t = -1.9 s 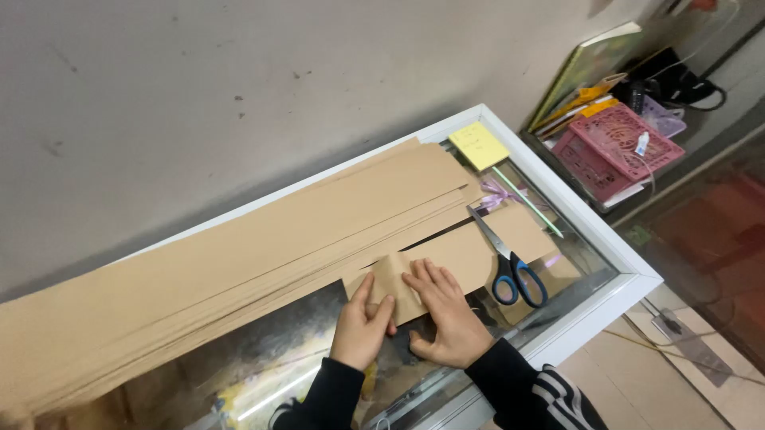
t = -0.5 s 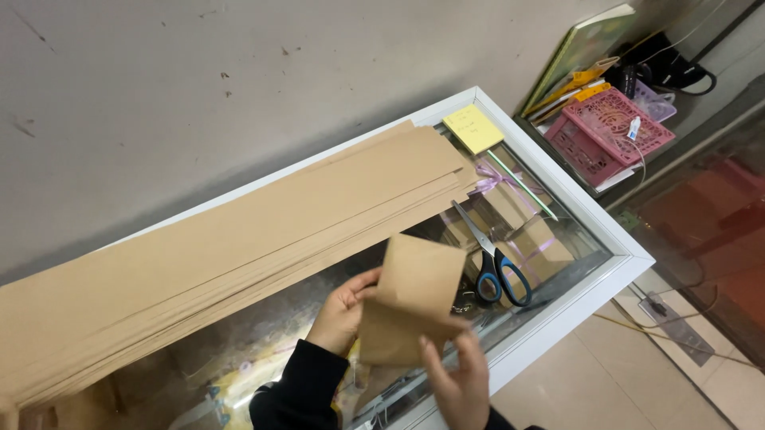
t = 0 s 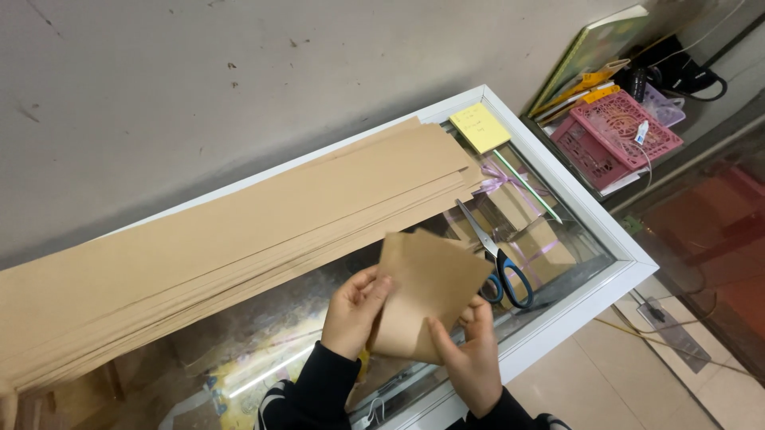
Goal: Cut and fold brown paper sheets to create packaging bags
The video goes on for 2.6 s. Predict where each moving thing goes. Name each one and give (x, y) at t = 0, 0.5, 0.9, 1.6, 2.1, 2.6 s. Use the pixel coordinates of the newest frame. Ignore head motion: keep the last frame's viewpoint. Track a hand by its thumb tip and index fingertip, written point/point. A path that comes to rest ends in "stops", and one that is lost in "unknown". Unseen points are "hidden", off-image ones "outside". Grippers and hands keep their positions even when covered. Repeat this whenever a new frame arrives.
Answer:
folded brown paper piece: (424, 296) (425, 326) (423, 334) (427, 348) (436, 333) (383, 317)
left hand: (390, 282)/(391, 266) (405, 303)/(415, 302) (407, 307)/(419, 303) (409, 313)/(424, 307) (384, 342)/(386, 344) (314, 287)/(321, 286)
right hand: (432, 321)/(454, 297) (461, 299)/(473, 271) (464, 291)/(470, 275) (451, 280)/(447, 257) (472, 265)/(465, 265) (446, 282)/(443, 277)

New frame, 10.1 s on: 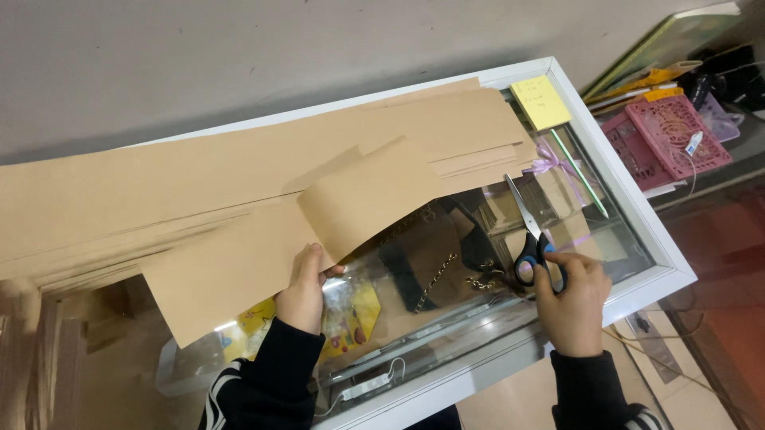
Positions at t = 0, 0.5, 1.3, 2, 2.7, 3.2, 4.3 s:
blue and black scissors: (535, 239) (530, 239) (379, 327) (355, 308) (352, 310) (356, 310) (360, 311)
left hand: (315, 242)/(323, 248) (314, 247)/(331, 253) (291, 242)/(295, 234) (298, 250)/(305, 241) (302, 249)/(309, 239) (302, 248)/(312, 240) (303, 246)/(316, 237)
right hand: (539, 267)/(546, 257) (523, 265)/(541, 247) (408, 343)/(389, 340) (373, 332)/(354, 316) (372, 333)/(352, 320) (370, 337)/(358, 312) (374, 350)/(369, 313)

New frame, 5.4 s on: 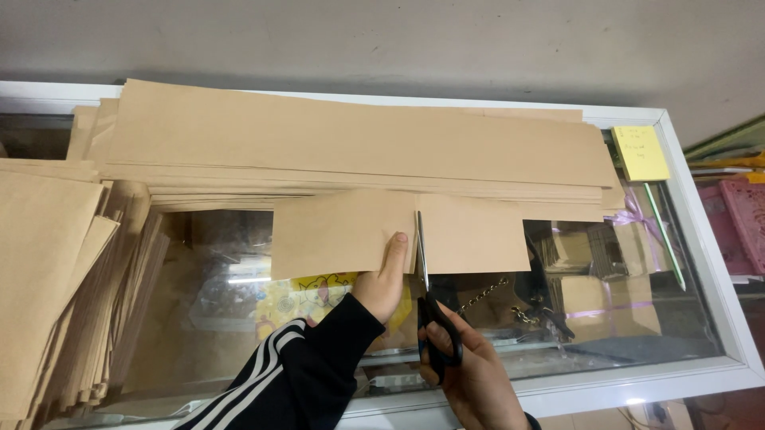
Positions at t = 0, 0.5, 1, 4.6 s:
folded brown paper piece: (397, 231) (387, 230) (385, 230) (591, 245)
blue and black scissors: (428, 296) (426, 299) (426, 289) (547, 241)
left hand: (400, 236)/(416, 252) (395, 234)/(411, 263) (393, 234)/(401, 233) unknown
right hand: (432, 330)/(425, 303) (431, 331)/(424, 305) (434, 316)/(426, 314) (474, 267)/(477, 267)

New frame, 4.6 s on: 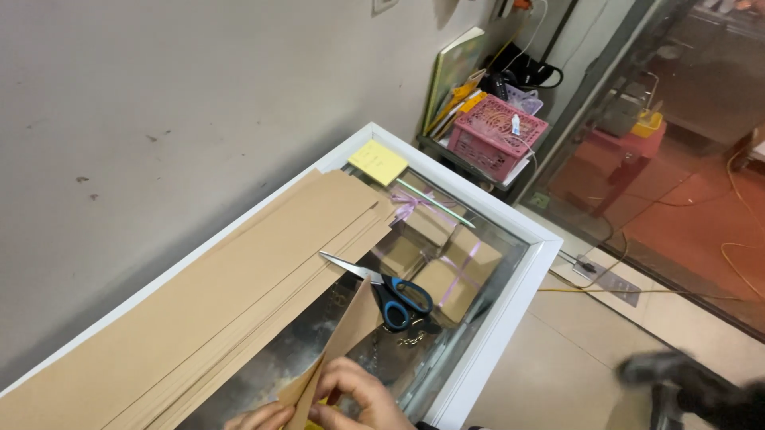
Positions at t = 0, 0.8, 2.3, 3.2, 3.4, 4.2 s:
folded brown paper piece: (332, 352) (253, 393) (253, 378) outside stops
right hand: (310, 406)/(317, 397) (329, 356)/(326, 351) (361, 342)/(356, 323) (353, 360)/(346, 363) (374, 342)/(360, 350) (377, 335)/(385, 292)

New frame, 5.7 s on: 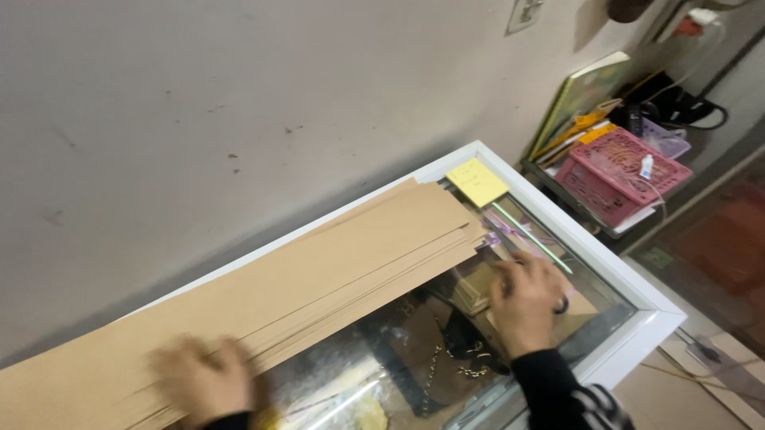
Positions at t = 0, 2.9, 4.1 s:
blue and black scissors: (544, 287) (547, 269) hidden
long brown paper strip: (245, 305) (368, 247) (229, 318)
left hand: (224, 342)/(182, 339) (387, 331)/(368, 306) (332, 316)/(344, 315)
right hand: (494, 273)/(495, 265) (465, 202)/(463, 202) (493, 202)/(509, 219)

